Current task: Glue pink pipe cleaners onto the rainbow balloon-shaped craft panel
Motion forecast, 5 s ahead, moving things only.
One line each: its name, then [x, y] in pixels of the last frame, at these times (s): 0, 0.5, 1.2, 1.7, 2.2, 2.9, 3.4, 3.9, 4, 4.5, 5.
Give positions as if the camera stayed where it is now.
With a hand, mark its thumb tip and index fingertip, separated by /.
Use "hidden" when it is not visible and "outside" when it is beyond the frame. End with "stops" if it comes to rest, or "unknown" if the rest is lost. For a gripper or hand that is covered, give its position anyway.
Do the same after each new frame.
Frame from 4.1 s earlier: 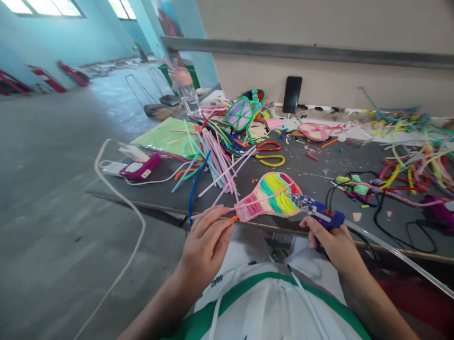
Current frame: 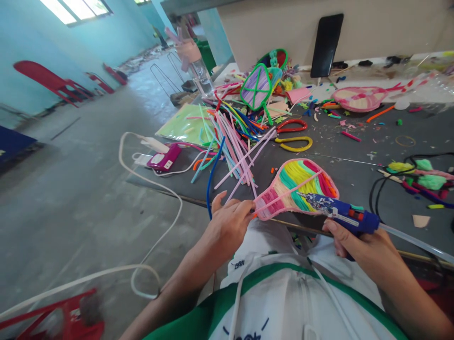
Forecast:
blue hot glue gun: hidden hidden [347, 212] [341, 209] [332, 207] [330, 207] [331, 208] [327, 209] [326, 210] [322, 212] [327, 209]
left hand: [252, 213]/[256, 212] [251, 211]/[254, 213] [241, 216]/[269, 207] [246, 214]/[268, 208] [246, 217]/[269, 209] stops

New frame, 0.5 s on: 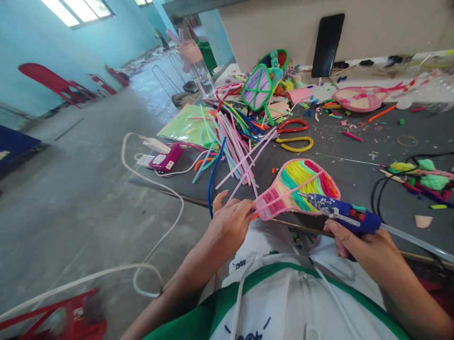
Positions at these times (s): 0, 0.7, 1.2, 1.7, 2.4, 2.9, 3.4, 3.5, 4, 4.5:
blue hot glue gun: hidden [348, 212] [342, 209] [333, 207] [331, 207] [332, 208] [328, 209] [327, 210] [323, 212] [328, 209]
left hand: [252, 211]/[255, 213] [242, 216]/[270, 207] [247, 214]/[269, 208] [247, 216]/[270, 209] stops

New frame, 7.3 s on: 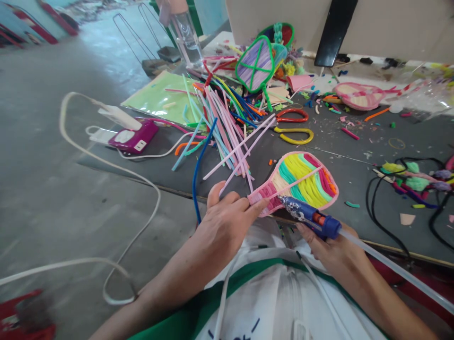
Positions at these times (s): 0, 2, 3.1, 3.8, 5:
blue hot glue gun: [312, 217] [323, 199] [288, 157] [293, 156] [298, 153]
right hand: [301, 222]/[301, 226] [312, 208]/[327, 221] [284, 175]/[313, 174] [290, 174]/[317, 172] [295, 168]/[322, 168]

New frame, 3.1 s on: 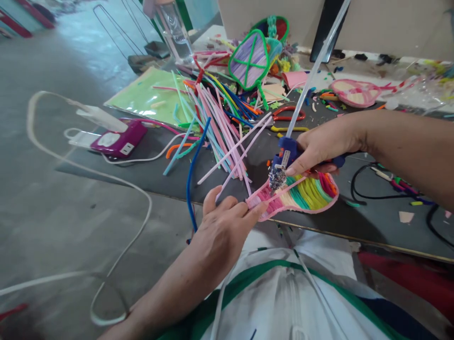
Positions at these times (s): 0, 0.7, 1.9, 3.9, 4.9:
blue hot glue gun: [287, 159] [292, 157] [297, 154] hidden [316, 155]
right hand: [284, 178]/[313, 176] [290, 177]/[318, 174] [295, 170]/[323, 169] unknown

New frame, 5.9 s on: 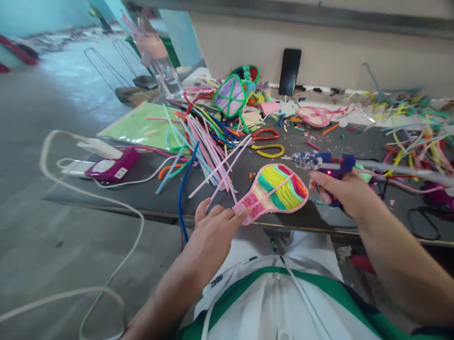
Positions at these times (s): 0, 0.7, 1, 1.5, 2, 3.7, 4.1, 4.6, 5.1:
blue hot glue gun: [298, 176] [321, 196] [315, 191] [328, 191] [326, 193] [333, 194] [333, 193] [303, 184] [285, 184]
left hand: [226, 224]/[249, 212] [226, 229]/[252, 212] [227, 228]/[251, 213] [228, 228]/[251, 214] [231, 225]/[250, 212] [235, 226]/[250, 209] [228, 223]/[250, 210] stops

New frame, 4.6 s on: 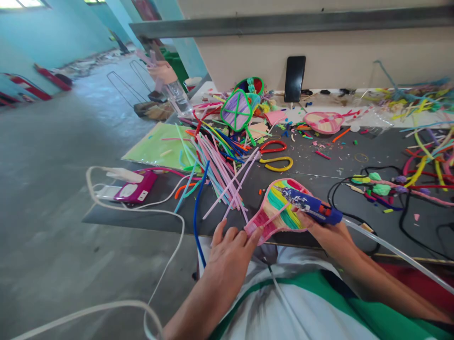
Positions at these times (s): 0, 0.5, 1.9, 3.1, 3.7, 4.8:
blue hot glue gun: [314, 207] [295, 206] [319, 207] [306, 233] [307, 231] [313, 221]
right hand: [296, 213]/[298, 210] [283, 212]/[289, 212] [296, 211]/[296, 205] [305, 241]/[307, 239] [301, 237]/[305, 238] [307, 228]/[308, 226]

